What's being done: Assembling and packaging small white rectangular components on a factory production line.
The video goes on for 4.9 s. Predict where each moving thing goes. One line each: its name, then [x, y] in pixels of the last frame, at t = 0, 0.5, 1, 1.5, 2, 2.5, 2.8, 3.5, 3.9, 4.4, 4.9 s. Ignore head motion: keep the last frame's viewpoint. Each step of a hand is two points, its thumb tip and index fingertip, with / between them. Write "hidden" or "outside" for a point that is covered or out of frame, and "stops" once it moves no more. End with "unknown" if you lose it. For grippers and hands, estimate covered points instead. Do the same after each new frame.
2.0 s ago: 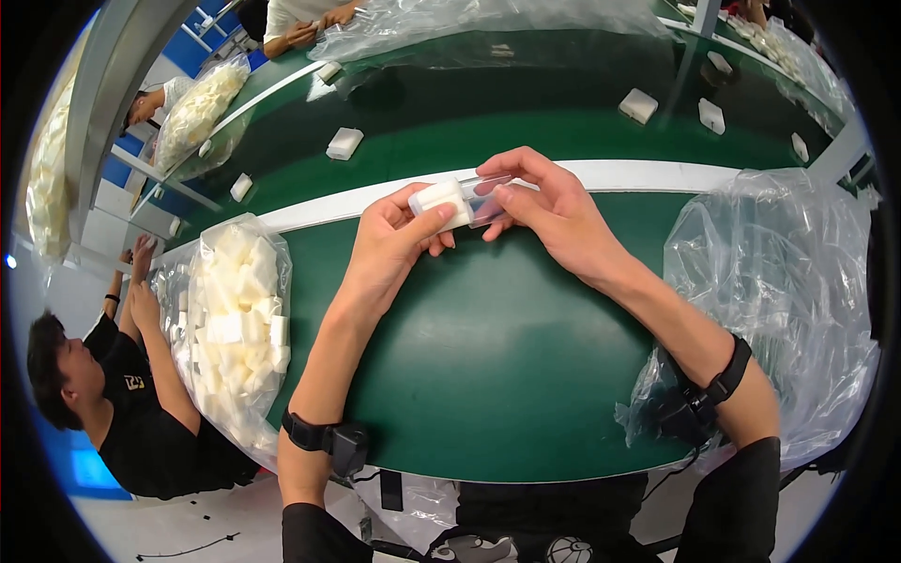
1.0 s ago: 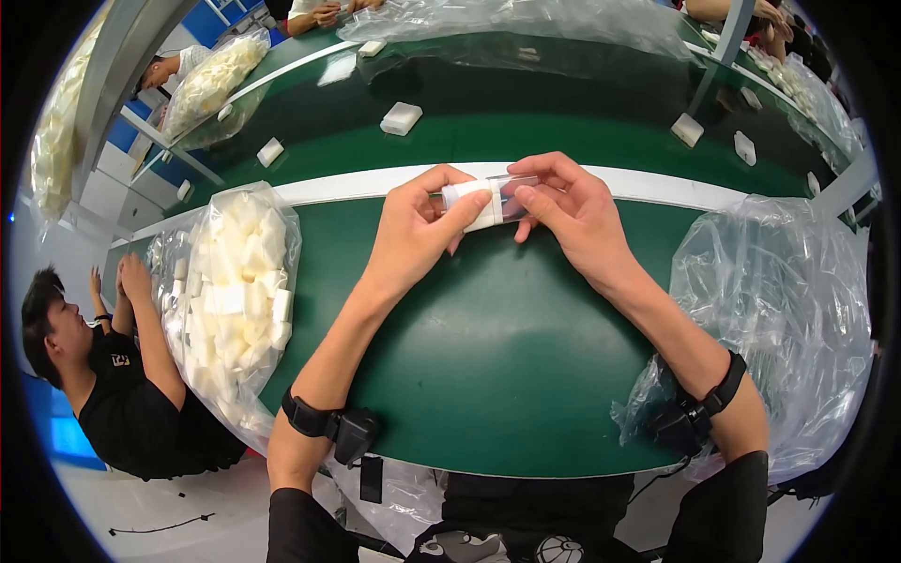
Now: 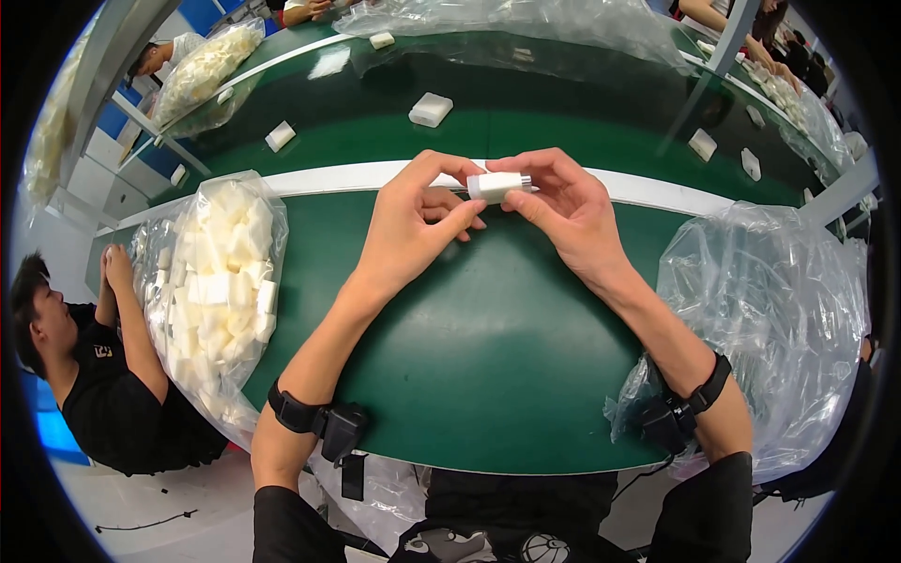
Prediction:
white charger plug: [496, 186] [486, 182] [492, 192] [490, 202] [488, 204] [482, 192] [473, 199] [456, 210] [448, 218] [451, 221] [459, 212]
clear plastic sleeve: [501, 186] [490, 182] [494, 192] [490, 202] [488, 204] [482, 192] [473, 199] [456, 210] [448, 218] [451, 221] [459, 212]
left hand: [478, 202]/[474, 182] [472, 199]/[465, 153] [465, 199]/[464, 180] [460, 210]/[467, 194] [462, 207]/[464, 197] [463, 212]/[465, 171] [446, 202]/[448, 183] [426, 208]/[434, 198] [422, 218]/[429, 207] [429, 220]/[425, 214] [429, 209]/[433, 201]
right hand: [513, 195]/[507, 167] [505, 210]/[502, 156] [504, 202]/[502, 175] [500, 205]/[493, 184] [493, 206]/[488, 189] [486, 204]/[483, 174] [480, 208]/[472, 183] [460, 216]/[457, 194] [453, 222]/[449, 199] [459, 227]/[451, 207] [462, 216]/[456, 185]

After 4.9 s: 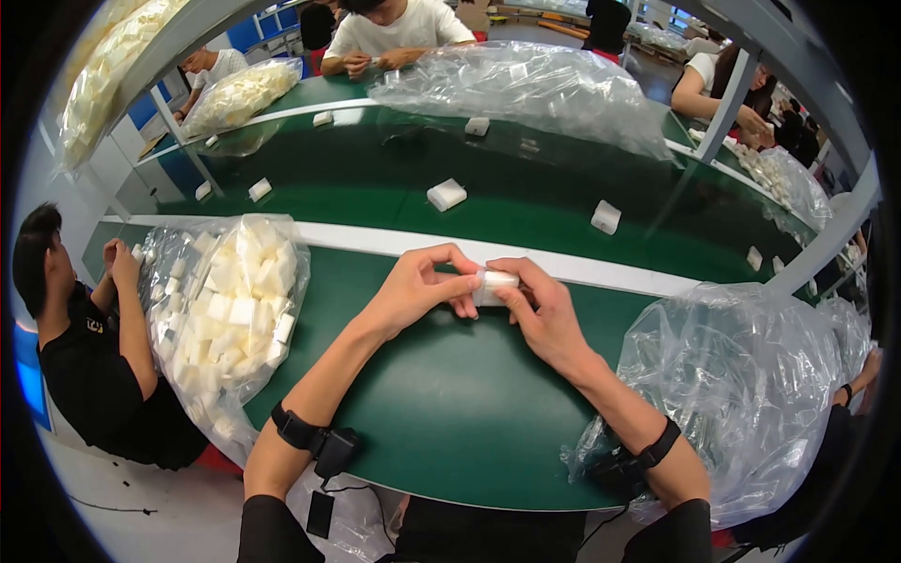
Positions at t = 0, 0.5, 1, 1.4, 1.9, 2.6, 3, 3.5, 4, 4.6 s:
white charger plug: [496, 287] [503, 291] [502, 284] [515, 273] [519, 267] [515, 277] [500, 281] [488, 274] [488, 269] [487, 260]
clear plastic sleeve: [496, 287] [495, 292] [477, 286] [481, 273] [476, 264] [469, 271] [456, 277] [488, 279] [490, 275] [492, 264]
left hand: [476, 281]/[477, 276] [486, 318]/[492, 273] [469, 307]/[468, 267] [473, 293]/[473, 249] [469, 285]/[469, 233] [469, 303]/[463, 246] [457, 305]/[445, 253] [476, 307]/[419, 298] [478, 306]/[486, 243] [478, 295]/[476, 242]
right hand: [497, 290]/[494, 267] [496, 293]/[509, 261] [479, 312]/[482, 263] [481, 300]/[486, 249] [478, 291]/[489, 244] [467, 300]/[474, 246] [463, 301]/[470, 246] [482, 312]/[491, 255] [491, 309]/[498, 244] [502, 289]/[516, 232]

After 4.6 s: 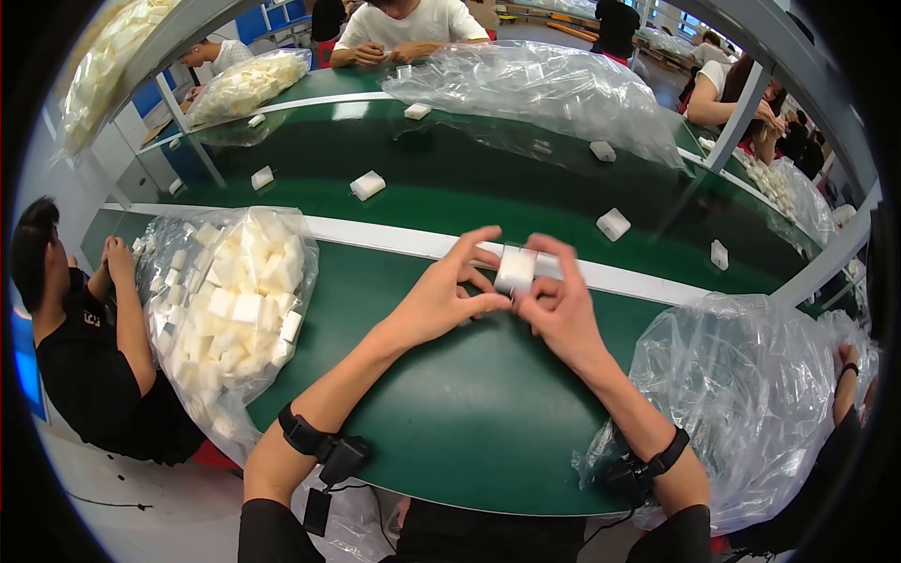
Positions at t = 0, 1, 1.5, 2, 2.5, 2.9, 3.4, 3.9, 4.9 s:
white charger plug: [517, 270] [597, 220] stops
white charger plug: [367, 184] [392, 185] [394, 214] [396, 211] [406, 221] [402, 215] [439, 227] [443, 237] [441, 257]
clear plastic sleeve: hidden hidden hidden hidden hidden hidden [476, 285] [486, 250] [470, 259]
large clear plastic bag: [735, 405] [735, 405] [705, 428] [703, 425] [705, 429] [696, 427] [697, 398] stops
left hand: [503, 300]/[501, 248] [392, 190]/[386, 168] [387, 215]/[385, 193] [388, 215]/[386, 193] [395, 225]/[395, 201] [395, 222]/[393, 197] [445, 247]/[441, 206] [453, 256]/[456, 227] [455, 249]/[455, 251]
right hand: [525, 295]/[541, 239] [616, 505]/[628, 492] [681, 521]/[707, 501] [672, 530]/[708, 491] [679, 528]/[696, 507] [628, 530]/[645, 513] [477, 315]/[489, 283] [482, 256]/[482, 224] [476, 263]/[476, 243]

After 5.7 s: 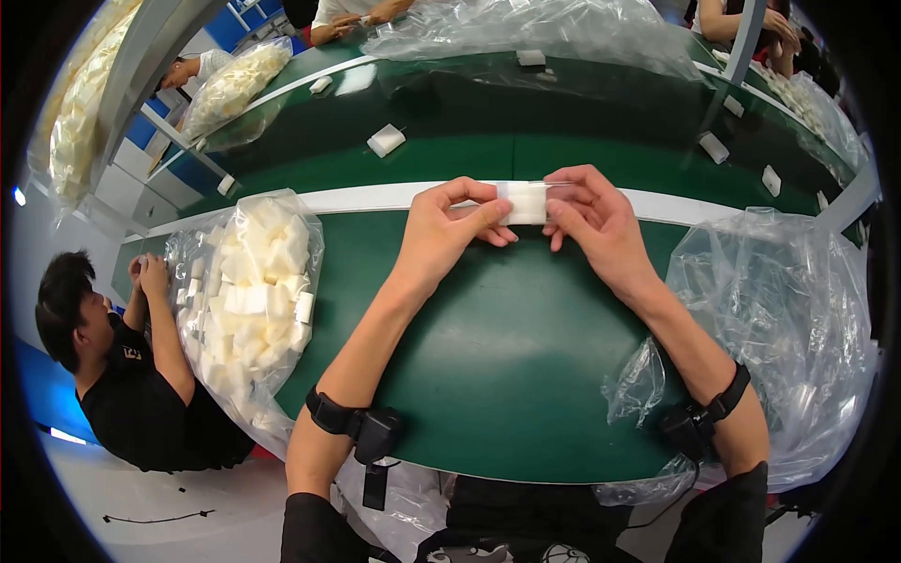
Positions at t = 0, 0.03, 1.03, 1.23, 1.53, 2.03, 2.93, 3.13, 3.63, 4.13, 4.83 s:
white charger plug: [522, 203] [528, 208] [530, 201] [531, 196] [530, 203] [540, 209] [525, 227] [528, 229] [519, 208] [522, 219] [529, 233]
clear plastic sleeve: [538, 203] [539, 206] [534, 202] [534, 195] [533, 203] [540, 209] [525, 227] [528, 229] [519, 208] [522, 219] [529, 233]
left hand: [505, 203]/[501, 204] [509, 207]/[504, 207] [511, 211]/[510, 180] [517, 219]/[511, 171] [512, 227]/[508, 182] [528, 236]/[523, 189] [499, 228]/[499, 221] [501, 227]/[498, 222] [501, 236]/[505, 202] [495, 223]/[498, 207] [505, 238]/[507, 226]
right hand: [551, 204]/[546, 187] [550, 207]/[544, 189] [558, 203]/[532, 183] [549, 216]/[543, 172] [544, 231]/[541, 178] [547, 218]/[544, 186] [532, 226]/[526, 212] [529, 230]/[524, 215] [527, 218]/[521, 186] [529, 224]/[525, 202] [530, 231]/[529, 220]

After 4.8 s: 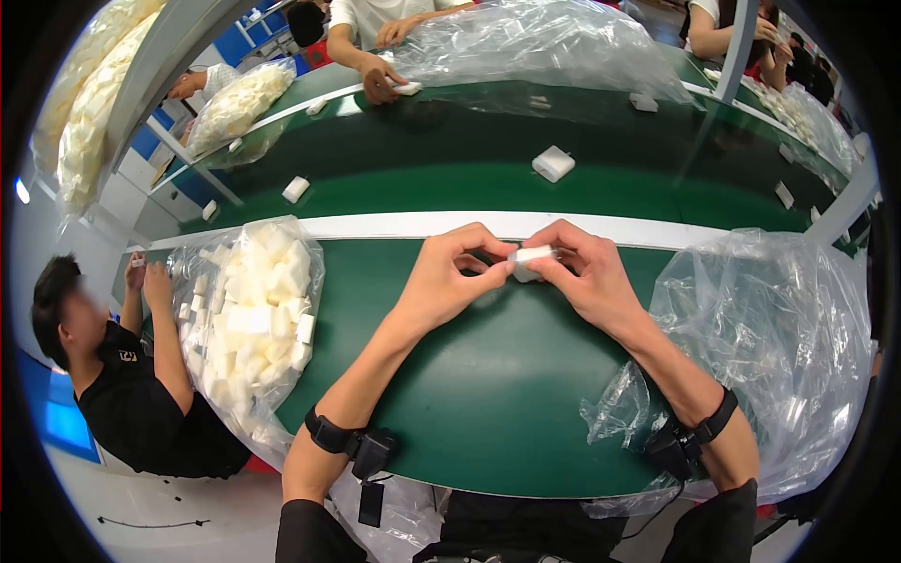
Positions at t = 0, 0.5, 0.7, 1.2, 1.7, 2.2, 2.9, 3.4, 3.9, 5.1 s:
white charger plug: [531, 262] [522, 272] [516, 267] [511, 258] [513, 236] [505, 249] [515, 250] [510, 246] [509, 245] [607, 199]
white charger plug: [296, 189] [296, 189] [296, 189] [296, 189] [296, 189] [296, 189] [296, 189] [296, 189] [296, 189] [474, 205]
clear plastic sleeve: [531, 262] [530, 269] [525, 264] [522, 255] [523, 233] [516, 247] [523, 248] [516, 245] [516, 244] hidden
large clear plastic bag: [757, 355] [757, 355] [757, 355] [757, 355] [757, 355] [757, 355] [757, 355] [757, 355] [757, 355] [754, 384]
left hand: [509, 266]/[510, 255] [528, 298]/[535, 241] [523, 294]/[521, 246] [523, 284]/[518, 237] [514, 263]/[516, 202] [522, 277]/[522, 208] [515, 281]/[479, 275] [510, 281]/[512, 212] [505, 277]/[507, 213] [459, 206]/[453, 174]
right hand: [532, 260]/[531, 249] [530, 268]/[550, 223] [529, 280]/[540, 234] [530, 279]/[525, 225] [528, 262]/[533, 210] [527, 269]/[529, 210] [522, 277]/[526, 222] [527, 280]/[524, 214] [533, 270]/[529, 213] [716, 480]/[728, 465]

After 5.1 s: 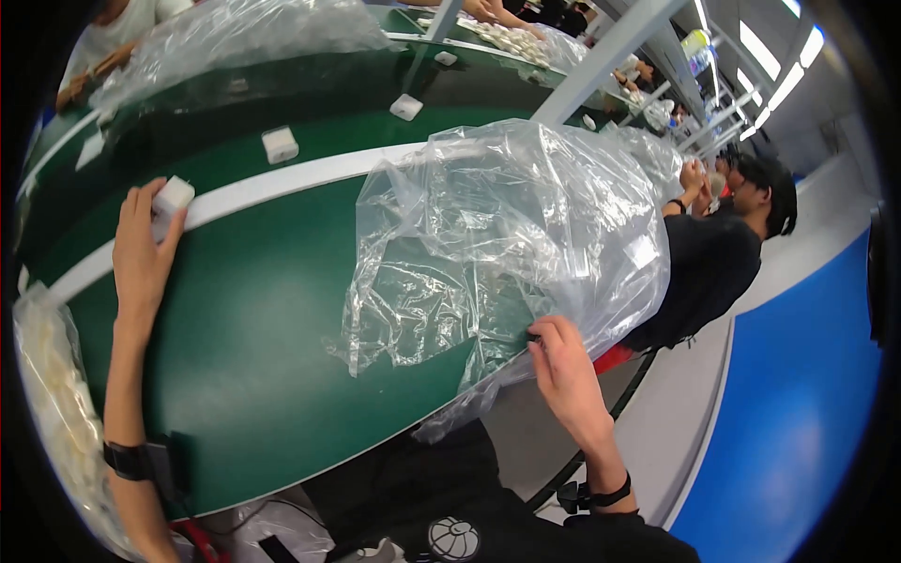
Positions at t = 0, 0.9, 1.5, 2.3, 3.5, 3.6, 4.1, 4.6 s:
white charger plug: [172, 198] [120, 235] [113, 226] [163, 217] [178, 231] [174, 226] [143, 188] [102, 221]
clear plastic sleeve: hidden hidden [231, 196] [192, 211] [203, 225] [205, 224] [225, 211] [217, 224]
large clear plastic bag: [514, 253] [507, 253] [516, 233] stops
left hand: [170, 212]/[158, 182] [180, 221]/[163, 188] [168, 232]/[163, 197] [161, 227]/[160, 204] [181, 227]/[184, 234] [183, 225]/[185, 231] [184, 233]/[187, 228] [190, 240]/[182, 249]
right hand: [532, 345]/[534, 328] [521, 308]/[538, 273] [218, 221]/[216, 190] [192, 219]/[182, 192] [202, 232]/[192, 210] [204, 230]/[194, 212] [223, 219]/[214, 198] [221, 243]/[208, 208]

